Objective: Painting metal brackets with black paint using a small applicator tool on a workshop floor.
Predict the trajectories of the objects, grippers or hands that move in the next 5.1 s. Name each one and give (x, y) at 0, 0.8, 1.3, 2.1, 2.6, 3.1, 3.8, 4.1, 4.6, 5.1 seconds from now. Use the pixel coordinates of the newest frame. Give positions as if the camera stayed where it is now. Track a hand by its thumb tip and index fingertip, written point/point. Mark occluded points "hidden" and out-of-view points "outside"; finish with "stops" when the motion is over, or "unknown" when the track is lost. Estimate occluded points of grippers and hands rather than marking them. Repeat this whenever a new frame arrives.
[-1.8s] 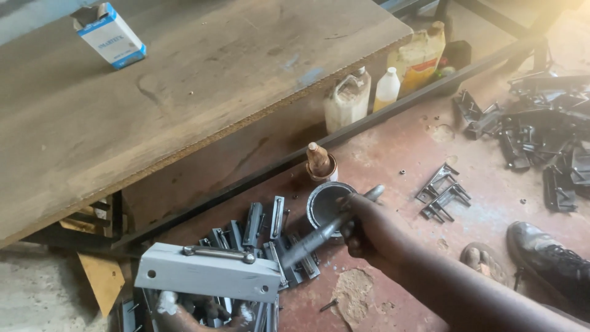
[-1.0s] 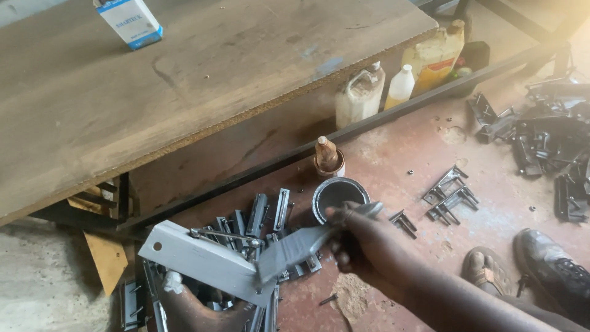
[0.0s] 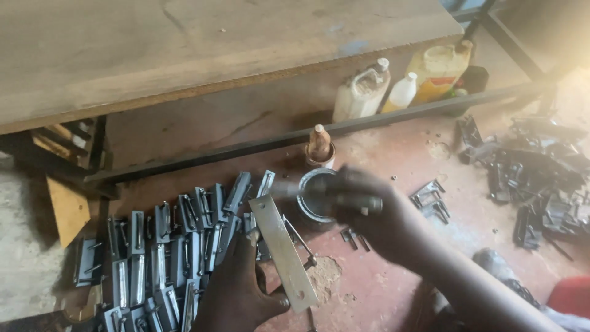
paintbrush: (323, 196) (340, 171) hidden hidden (356, 255) (345, 257) (343, 254) (340, 258) (339, 266) (343, 269)
metal angle bracket: (282, 252) (312, 272) (236, 246) (249, 241) (260, 237) (277, 236) (270, 242) (269, 242) (276, 245) (282, 241)
metal strip with two bolts: (299, 240) (327, 261) (295, 307) (306, 250) (312, 215) (304, 223) (300, 224) (295, 228) (294, 234) (287, 237)
left hand: (292, 302)/(260, 252) (314, 317)/(293, 252) (256, 281)/(221, 263) (266, 274)/(228, 233) (276, 272)/(240, 225) (288, 275)/(257, 223) (276, 279)/(251, 239) (275, 280)/(250, 240) (283, 280)/(257, 238) (294, 284)/(262, 226)
right hand: (328, 212)/(317, 196) (357, 166)/(345, 167) (335, 258)/(333, 252) (346, 244)/(340, 243) (326, 237)/(325, 233) (312, 238)/(319, 239) (311, 236)/(309, 235) (302, 239)/(303, 235) (301, 242)/(306, 238) (294, 255)/(309, 256)

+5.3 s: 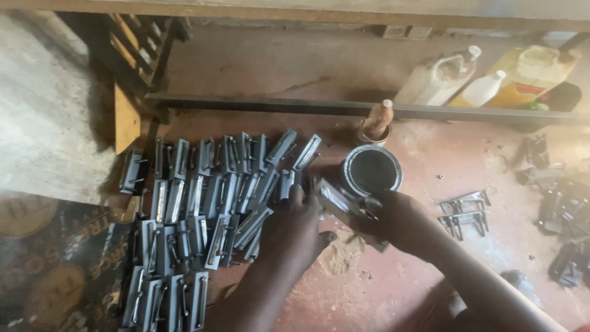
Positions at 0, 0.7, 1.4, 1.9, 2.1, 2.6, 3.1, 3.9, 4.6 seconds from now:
paintbrush: (373, 221) (358, 221) hidden hidden hidden (437, 236) (372, 249) (354, 208) (381, 168)
metal angle bracket: (339, 205) (329, 243) (284, 225) (287, 235) stops
metal strip with two bolts: (341, 202) (332, 243) (288, 226) (290, 236) stops
metal angle bracket: (390, 215) (390, 215) (390, 215) (390, 215) (390, 215) (392, 213) (351, 235) (341, 172) (307, 157)
metal strip with two bolts: hidden hidden (397, 211) (397, 211) (397, 211) (390, 214) (360, 284) (359, 272) (359, 272)
left hand: (327, 237)/(315, 178) (315, 263)/(306, 252) (286, 241)/(270, 239) (327, 235)/(309, 234) (386, 263)/(374, 260) (368, 287)/(359, 283) (353, 285)/(342, 284) (325, 204)/(321, 203) (285, 158)/(291, 162)
right hand: (352, 222)/(370, 218) (353, 236)/(349, 213) (382, 280)/(376, 255) (384, 252)/(387, 240) (414, 229)/(417, 223) (403, 217)/(399, 215) (360, 247)/(360, 244) (350, 179)/(349, 180) (379, 163)/(380, 164)

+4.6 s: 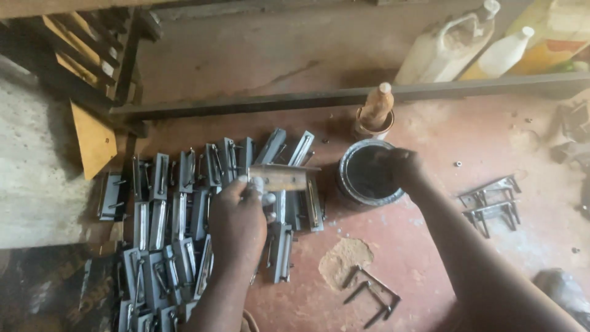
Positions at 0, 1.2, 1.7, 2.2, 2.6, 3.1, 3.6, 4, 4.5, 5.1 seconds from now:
paintbrush: (385, 162) (463, 148) (411, 134) (384, 135) (378, 134) (467, 93) (407, 133) (416, 129) (428, 129) (439, 107)
metal angle bracket: (279, 178) (323, 149) (347, 164) (355, 166) (350, 160) (340, 140) (337, 138) (342, 142) (343, 140) (214, 105)
left hand: (254, 180)/(264, 181) (293, 163)/(301, 162) (321, 177)/(327, 169) (327, 173)/(333, 166) (326, 170)/(329, 163) (302, 166)/(307, 155) (302, 159)/(308, 156) (313, 156)/(318, 152) (303, 160)/(309, 155) (176, 141)/(184, 141)
right hand: (382, 157)/(383, 158) (475, 176)/(470, 148) (441, 129)/(419, 134) (400, 134)/(386, 131) (398, 133)/(387, 126) (478, 97)/(457, 99) (434, 114)/(425, 125) (434, 114)/(419, 124) (449, 117)/(437, 124) (457, 89)/(448, 100)

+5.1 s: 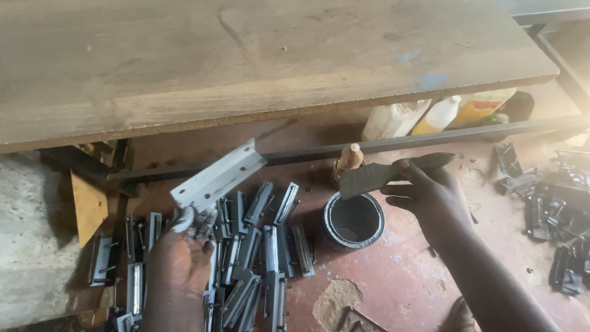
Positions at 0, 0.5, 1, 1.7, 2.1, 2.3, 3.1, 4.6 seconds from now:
paintbrush: (392, 172) (388, 172) (356, 187) (348, 183) (393, 170) (404, 156) (403, 157) (345, 219)
metal angle bracket: (219, 177) (229, 178) (310, 201) (318, 203) (314, 195) (309, 193) (309, 197) (317, 210)
left hand: (190, 210)/(196, 209) (203, 209)/(207, 210) (280, 216)/(282, 209) (285, 218)/(292, 214) (281, 219)/(283, 214) (275, 223)/(275, 213) (277, 222)/(277, 217) (290, 225)/(301, 230)
right hand: (401, 161)/(397, 166) (402, 161)/(403, 165) (370, 178)/(363, 178) (367, 182)/(359, 175) (400, 173)/(396, 164) (414, 159)/(407, 154) (408, 158)/(402, 154) (335, 216)/(335, 217)

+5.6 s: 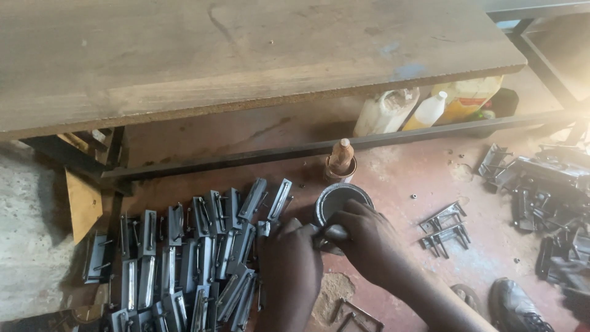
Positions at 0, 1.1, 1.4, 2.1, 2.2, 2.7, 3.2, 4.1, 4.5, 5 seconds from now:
paintbrush: (330, 235) (333, 221) (333, 222) (362, 209) (364, 209) (355, 204) (382, 195) (401, 187) (388, 195) (377, 194)
metal angle bracket: hidden (309, 240) (310, 241) (299, 235) (299, 235) (308, 238) (292, 229) (286, 221) (291, 222) (294, 221)
left hand: (313, 244)/(318, 239) (271, 242)/(285, 236) (271, 241)/(287, 233) (255, 237)/(262, 228) (254, 235)/(264, 230) (261, 242)/(269, 233) (246, 240)/(255, 230) (236, 229)/(239, 222) (245, 229)/(251, 220) (249, 231)/(256, 228)
right hand: (327, 236)/(336, 234) (345, 204)/(338, 219) (345, 205)/(339, 217) (367, 194)/(363, 207) (369, 193)/(365, 208) (363, 191)/(355, 198) (387, 187)/(380, 191) (406, 180)/(396, 180) (398, 186)/(392, 186) (380, 188)/(373, 187)

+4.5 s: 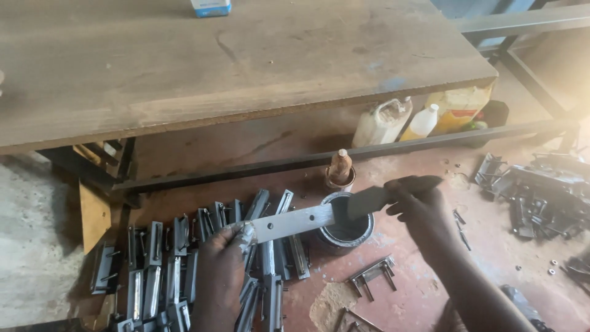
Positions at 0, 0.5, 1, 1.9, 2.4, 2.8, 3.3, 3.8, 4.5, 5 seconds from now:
paintbrush: (380, 196) (369, 195) (458, 151) (307, 250) (373, 191) (399, 180) (382, 188) (397, 176) (339, 226) (332, 233)
metal angle bracket: (289, 223) (292, 223) (313, 229) (277, 205) (297, 220) (297, 223) (304, 225) (306, 223) (301, 223) (314, 223)
left hand: (246, 229)/(252, 222) (250, 231)/(257, 230) (285, 249)/(287, 243) (250, 239)/(252, 234) (262, 242)/(264, 230) (259, 244)/(259, 242) (262, 255)/(269, 236) (266, 245)/(266, 232) (261, 248)/(270, 238) (271, 248)/(278, 238)
right hand: (388, 188)/(383, 189) (371, 189)/(366, 189) (464, 163)/(453, 156) (316, 256)/(308, 244) (385, 198)/(372, 186) (416, 185)/(397, 175) (399, 181)/(386, 178) (405, 182)/(393, 174) (359, 217)/(344, 213) (353, 211)/(337, 222)

